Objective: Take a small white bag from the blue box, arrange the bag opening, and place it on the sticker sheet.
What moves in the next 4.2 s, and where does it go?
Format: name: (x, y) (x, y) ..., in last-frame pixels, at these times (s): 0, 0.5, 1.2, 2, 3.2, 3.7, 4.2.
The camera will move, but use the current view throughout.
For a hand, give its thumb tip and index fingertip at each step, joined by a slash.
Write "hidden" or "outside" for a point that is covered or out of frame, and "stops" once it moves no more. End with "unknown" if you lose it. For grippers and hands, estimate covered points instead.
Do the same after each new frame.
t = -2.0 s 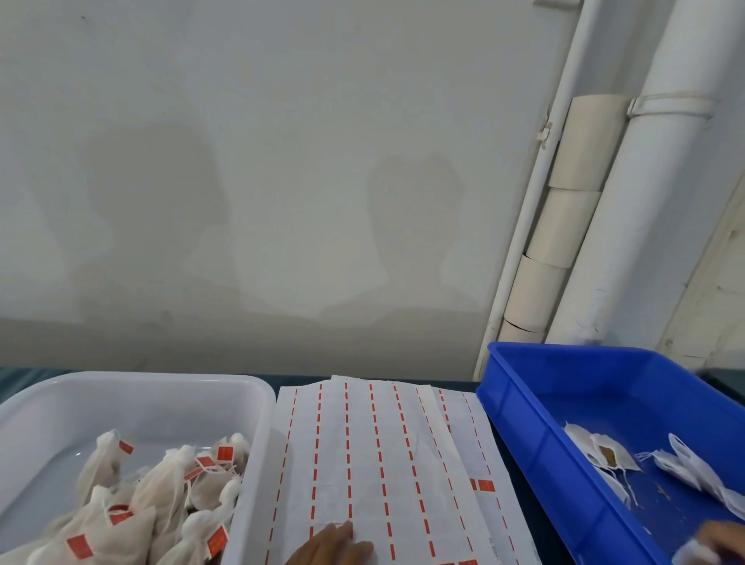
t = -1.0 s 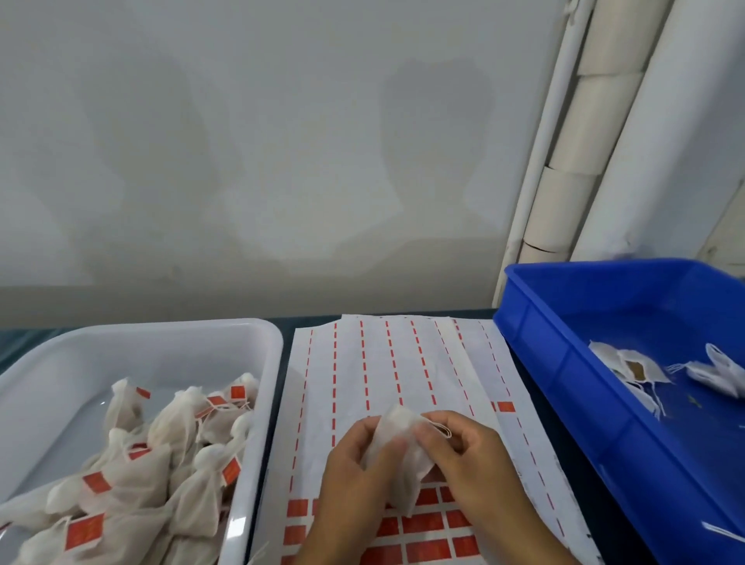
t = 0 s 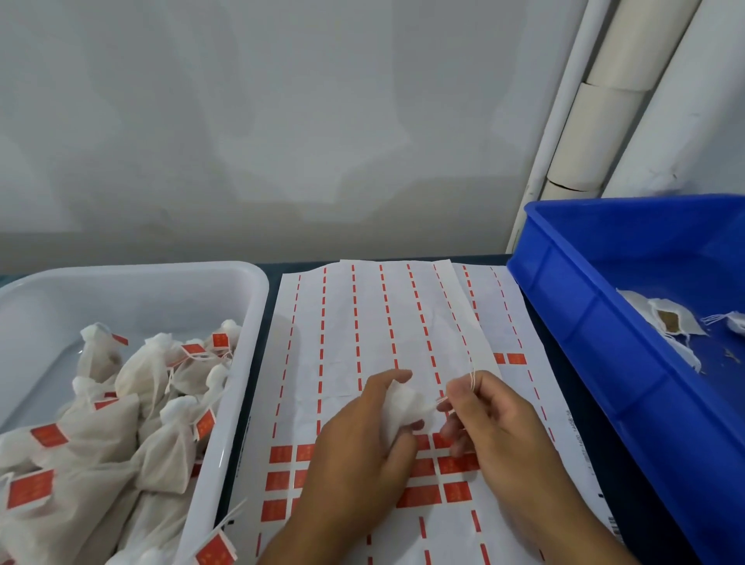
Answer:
small white drawstring bag: (403, 412) (403, 426) (414, 423) (389, 392) (403, 456) (399, 456) (417, 442)
left hand: (425, 420)/(415, 372) (428, 437)/(415, 398) (400, 399)/(451, 439) (386, 394)/(398, 396) (387, 421)/(408, 452) (373, 407)/(405, 444) (414, 424)/(436, 451)
right hand: (461, 381)/(441, 393) (482, 366)/(457, 376) (474, 378)/(445, 388) (446, 395)/(419, 402) (414, 448)/(404, 440) (402, 463)/(383, 423) (416, 436)/(408, 423)

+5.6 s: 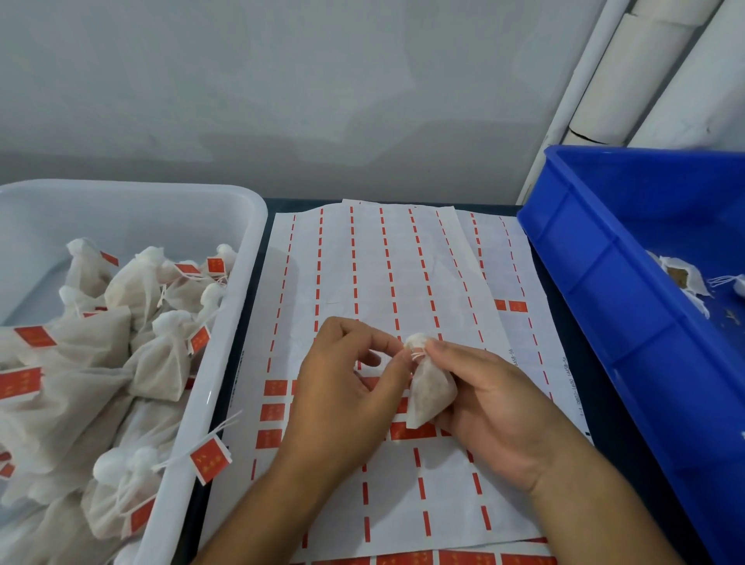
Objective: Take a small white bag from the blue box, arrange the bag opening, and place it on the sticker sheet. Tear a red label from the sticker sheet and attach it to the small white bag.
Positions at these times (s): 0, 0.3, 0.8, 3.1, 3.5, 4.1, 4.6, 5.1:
small white drawstring bag: (427, 384) (430, 381) (434, 380) hidden hidden (323, 383) (349, 382) (349, 382)
left hand: (414, 351)/(405, 355) (413, 362)/(414, 332) (418, 357)/(416, 359) unknown

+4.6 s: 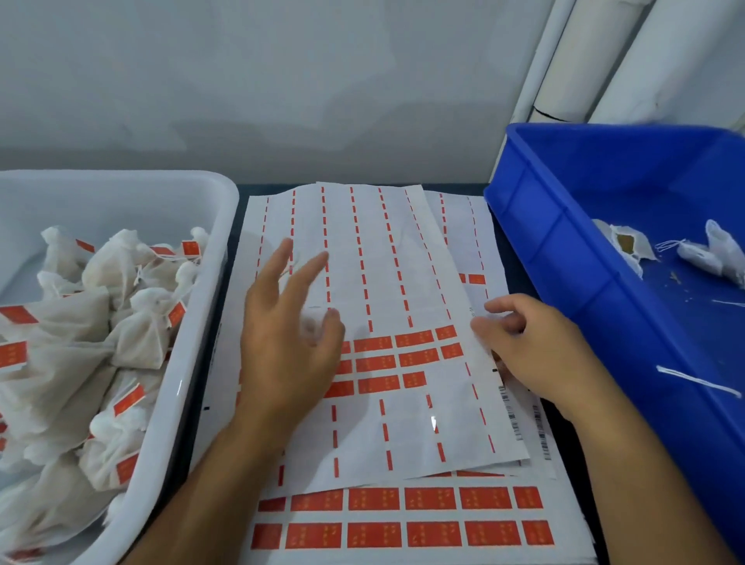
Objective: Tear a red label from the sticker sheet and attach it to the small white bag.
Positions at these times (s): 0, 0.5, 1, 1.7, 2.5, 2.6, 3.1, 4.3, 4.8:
white sticker sheet with red labels: (349, 309) (350, 315) (349, 316) (356, 321) (355, 322) (355, 323) (353, 324) (363, 311) (369, 303)
red label sticker: (414, 380) (414, 380) hidden hidden hidden (418, 376) hidden (415, 364) (416, 365)
left hand: (345, 309)/(326, 258) (434, 390)/(399, 382) (425, 376)/(410, 388) (418, 368)/(419, 390) (420, 368)/(414, 400) (416, 361)/(412, 394) (424, 369)/(419, 389) (426, 371)/(422, 372) (433, 377)/(427, 354)
right hand: (470, 319)/(481, 307) (441, 353)/(434, 327) (433, 351)/(422, 329) (432, 354)/(428, 330) (434, 361)/(432, 328) (434, 362)/(431, 329) (430, 360)/(431, 332) (426, 356)/(433, 327) (429, 363)/(433, 332)

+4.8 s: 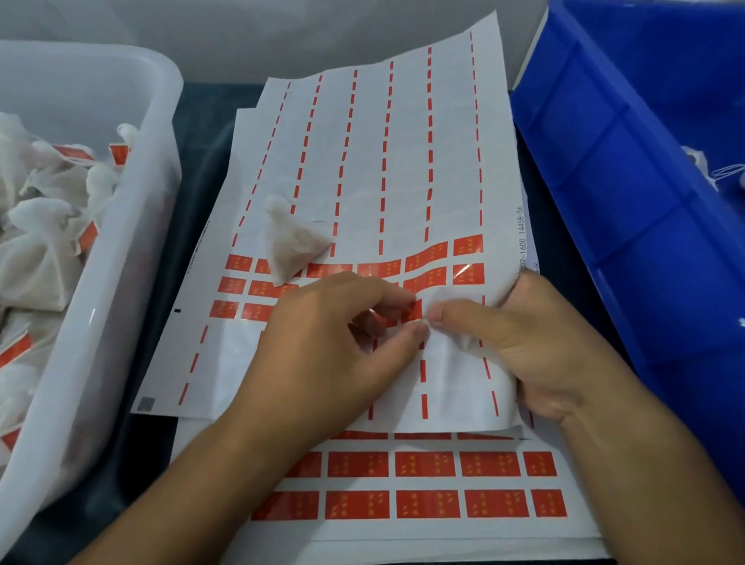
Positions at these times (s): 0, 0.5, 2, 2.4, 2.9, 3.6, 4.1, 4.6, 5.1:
small white drawstring bag: (292, 243) (292, 243) (292, 243) (292, 243) (306, 250) (330, 261) (322, 271) (365, 365) (365, 369)
white sticker sheet with red labels: (355, 233) (351, 236) (339, 236) stops
red label sticker: (412, 311) (408, 310) (365, 280) (390, 266) (398, 235) (407, 232) (407, 237) (398, 250) (377, 271)
left hand: (434, 327)/(426, 297) (431, 323)/(419, 297) (385, 261)/(378, 258) (382, 251)/(379, 253) (318, 201)/(292, 152) (317, 203)/(319, 194) (308, 204)/(303, 185) (374, 268)/(408, 229) (389, 292)/(430, 236)
right hand: (429, 309)/(435, 270) (426, 305)/(425, 274) (471, 258)/(490, 182) (381, 271)/(375, 230) (413, 249)/(415, 254) (418, 259)/(423, 252) (417, 246)/(429, 216) (422, 253)/(426, 228) (393, 272)/(434, 264)

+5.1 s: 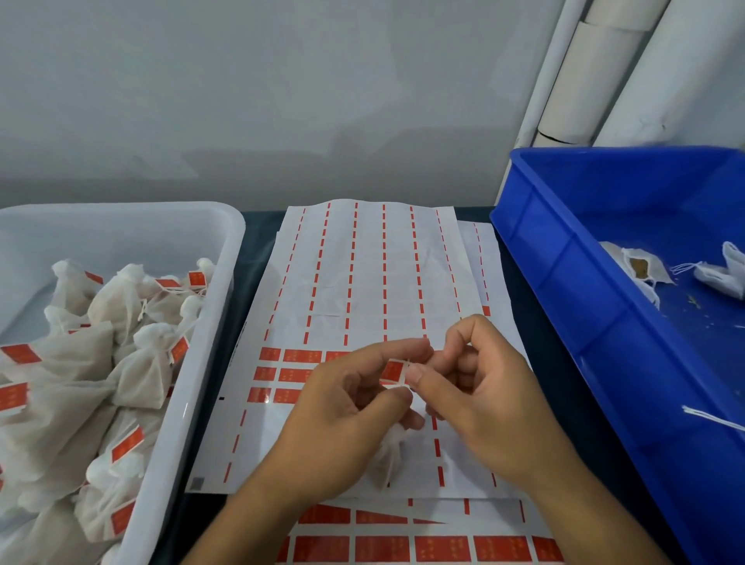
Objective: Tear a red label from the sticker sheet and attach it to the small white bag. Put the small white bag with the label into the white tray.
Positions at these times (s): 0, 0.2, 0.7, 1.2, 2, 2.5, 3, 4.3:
small white drawstring bag: (387, 454) (389, 453) (386, 448) (396, 432) (392, 410) (390, 397) (327, 286) (198, 265)
red label sticker: (395, 372) (396, 371) (395, 368) (413, 348) (414, 353) (422, 345) hidden (202, 248)
left hand: (404, 387)/(433, 344) (407, 375)/(434, 342) (408, 378)/(408, 311) (419, 383)/(410, 316) (408, 358)/(408, 361) (424, 376)/(408, 346) (379, 343)/(346, 299) unknown
right hand: (407, 373)/(438, 365) (407, 372)/(440, 369) (410, 368)/(406, 340) (430, 347)/(430, 335) (421, 355)/(435, 328) (426, 348)/(418, 347) (272, 184)/(273, 196) unknown

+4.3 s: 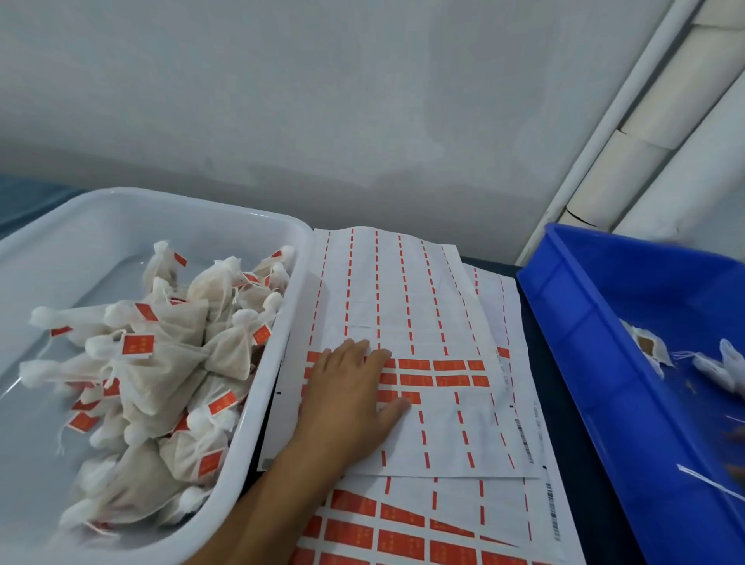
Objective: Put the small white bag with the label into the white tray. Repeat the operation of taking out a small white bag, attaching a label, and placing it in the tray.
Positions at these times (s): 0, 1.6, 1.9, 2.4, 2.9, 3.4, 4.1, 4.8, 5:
small white drawstring bag: hidden hidden (394, 348) (405, 376) (390, 375) (410, 379) (421, 385) (425, 381) (436, 382)

